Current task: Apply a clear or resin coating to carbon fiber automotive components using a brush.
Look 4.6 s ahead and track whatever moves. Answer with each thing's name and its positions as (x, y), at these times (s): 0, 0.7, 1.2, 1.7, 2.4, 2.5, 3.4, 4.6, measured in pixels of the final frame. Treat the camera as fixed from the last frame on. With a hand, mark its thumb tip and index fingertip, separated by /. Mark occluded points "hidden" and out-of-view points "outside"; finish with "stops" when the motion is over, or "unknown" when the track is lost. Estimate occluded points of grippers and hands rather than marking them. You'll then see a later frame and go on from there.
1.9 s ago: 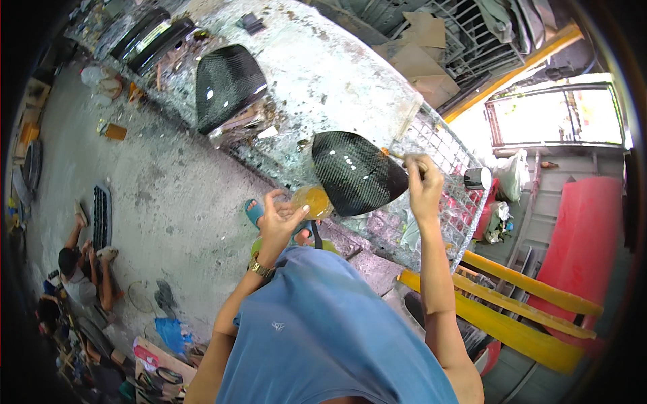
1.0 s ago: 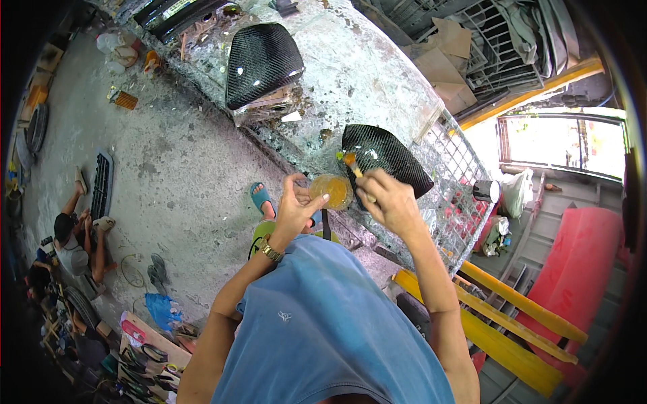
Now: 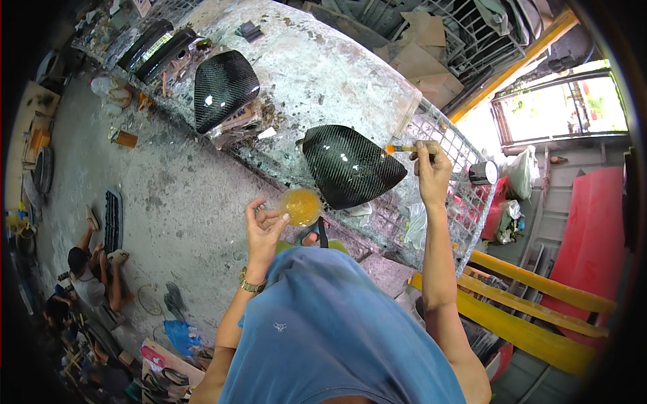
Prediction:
clear plastic cup of amber resin: (301, 207) (312, 206) (311, 206) (307, 208) (315, 208) (315, 209) (312, 207) (316, 213)
small wooden brush with orange bristles: (407, 148) (375, 175) (350, 210) (348, 203) (335, 229) (345, 217) (374, 176) (414, 172)
left hand: (286, 216)/(265, 200) (305, 210)/(285, 195) (305, 211)/(285, 195) (300, 216)/(278, 199) (309, 212)/(290, 195) (310, 214)/(291, 197) (305, 212)/(286, 196) (312, 216)/(291, 199)
right hand: (418, 144)/(414, 153) (388, 170)/(385, 175) (350, 221)/(353, 218) (362, 194)/(358, 199) (339, 236)/(337, 233) (348, 220)/(349, 217) (387, 173)/(384, 176) (419, 177)/(416, 175)

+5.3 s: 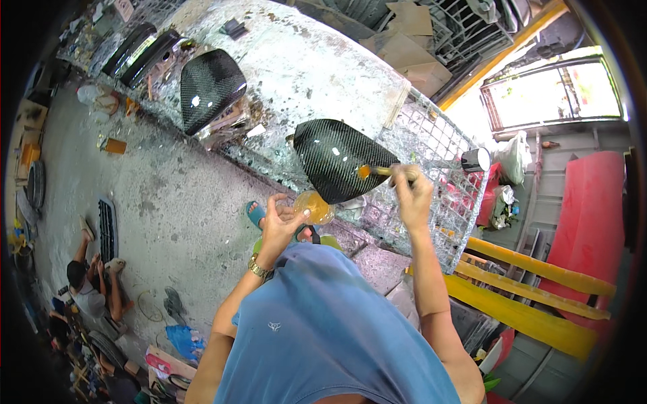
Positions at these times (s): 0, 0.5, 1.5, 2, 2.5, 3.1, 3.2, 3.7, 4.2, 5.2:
clear plastic cup of amber resin: (312, 208) (313, 205) (312, 203) (309, 202) (300, 200) (288, 201) (287, 201) (284, 211) (310, 232) (383, 213)
small wooden brush with orange bristles: (384, 172) (338, 217) (327, 218) (359, 179) (324, 185) (310, 106) (319, 111) (398, 146) (427, 164) (425, 160)
left hand: (306, 212)/(287, 196) (308, 210)/(288, 194) (306, 207)/(288, 191) (303, 204)/(285, 189) (294, 204)/(279, 188) (282, 206)/(267, 189) (280, 208)/(264, 190) (270, 219)/(256, 212) (301, 243)/(285, 235) (373, 221)/(362, 213)
right hand: (398, 170)/(393, 171) (338, 226)/(343, 226) (327, 228)/(330, 223) (366, 187)/(368, 181) (324, 182)/(330, 179) (312, 104)/(314, 105) (319, 109)/(320, 110) (407, 145)/(404, 146) (434, 161)/(431, 162) (435, 148)/(429, 156)

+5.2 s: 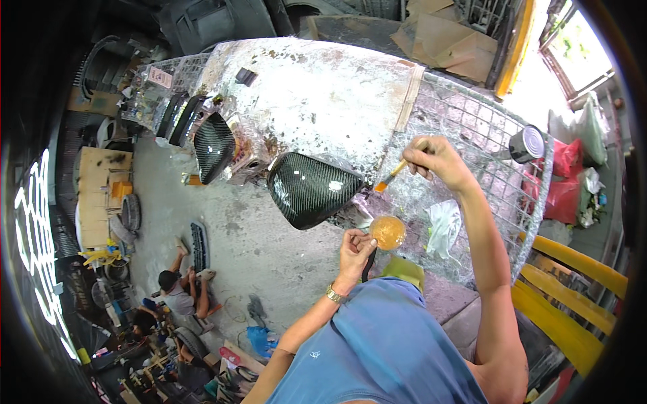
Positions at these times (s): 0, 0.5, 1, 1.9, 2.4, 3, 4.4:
clear plastic cup of amber resin: (387, 232) (385, 235) (391, 230) (390, 231) (390, 238) (380, 241) (341, 246)
small wooden brush with orange bristles: (398, 169) (326, 140) (370, 154) (363, 159) (385, 163) (386, 189) (330, 236)
left hand: (373, 241)/(363, 233) (373, 246)/(361, 237) (380, 243)/(369, 232) (381, 243)/(369, 234) (378, 248)/(366, 238) (367, 250)/(358, 241) (331, 254)/(326, 251)
right hand: (407, 150)/(409, 161) (320, 127)/(328, 134) (372, 146)/(373, 153) (371, 153)/(368, 158) (400, 145)/(396, 154) (392, 195)/(391, 187) (334, 245)/(331, 240)

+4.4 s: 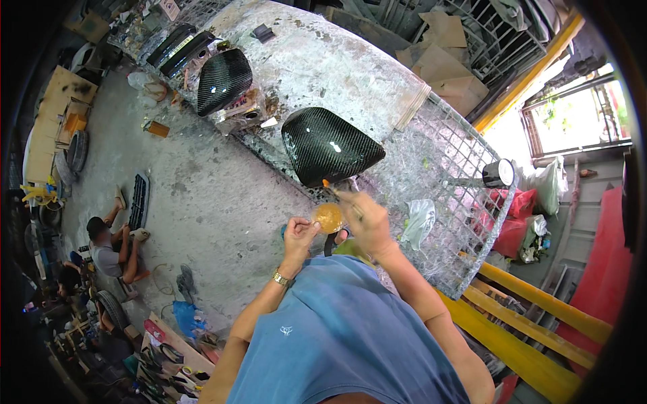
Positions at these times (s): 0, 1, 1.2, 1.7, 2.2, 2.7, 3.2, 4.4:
clear plastic cup of amber resin: (328, 218) (317, 217) (306, 205) (300, 202) (301, 195) (293, 191) (291, 196) (288, 190)
small wooden brush with orange bristles: (342, 198) (383, 164) (363, 184) (315, 211) (377, 186) (309, 210) (313, 204) (307, 214)
left hand: (316, 224)/(309, 221) (307, 224)/(298, 222) (298, 212)/(290, 211) (288, 210)/(280, 206) (289, 198)/(280, 195) (280, 192)/(271, 189) (279, 197)/(270, 192) (274, 191)/(266, 188)
right hand: (342, 208)/(342, 203) (390, 172)/(387, 167) (361, 193)/(363, 184) (315, 214)/(316, 207) (377, 195)/(377, 187) (308, 220)/(312, 211) (312, 217)/(315, 209) (304, 219)/(309, 213)

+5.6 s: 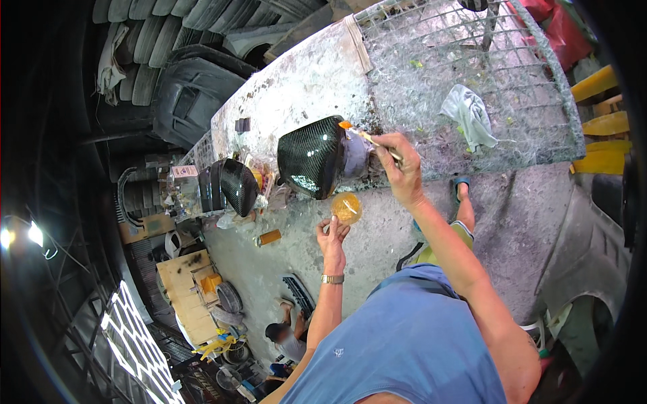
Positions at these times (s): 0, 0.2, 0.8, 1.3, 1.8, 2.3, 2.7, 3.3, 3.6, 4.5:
small wooden brush with orange bristles: (368, 138) (357, 184) (368, 191) (366, 156) (357, 186) (362, 167) (363, 188) (366, 135) (370, 186) (368, 128)
left hand: (333, 218)/(330, 220) (333, 217)/(331, 219) (343, 213)/(336, 214) (340, 212)/(335, 214) (339, 215)/(335, 217) (338, 216)/(335, 218) (337, 216)/(334, 219) (340, 215)/(336, 218) (342, 213)/(338, 215) (347, 218)/(341, 219)
right hand: (379, 149)/(377, 140) (367, 194)/(364, 186) (369, 193)/(367, 190) (379, 164)/(374, 161) (365, 192)/(361, 186) (372, 173)/(368, 169) (369, 192)/(366, 187) (377, 142)/(374, 140) (377, 186)/(375, 183) (379, 131)/(374, 130)

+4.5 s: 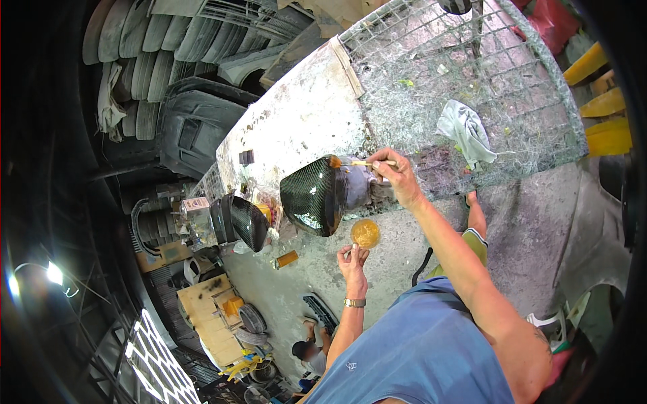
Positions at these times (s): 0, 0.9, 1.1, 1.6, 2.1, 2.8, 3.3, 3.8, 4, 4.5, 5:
small wooden brush with orange bristles: (364, 163) (371, 156) (382, 201) (361, 167) (367, 197) (365, 179) (383, 216) (370, 180) (368, 203) (364, 202) (363, 212)
right hand: (375, 164)/(370, 164) (380, 152)/(378, 154) (386, 198)/(385, 199) (366, 170)/(362, 166) (375, 199)/(373, 196) (374, 180)/(371, 180) (383, 218)/(383, 215) (380, 175)/(373, 176) (375, 205)/(369, 199) (373, 202)/(367, 200) (371, 221)/(369, 214)

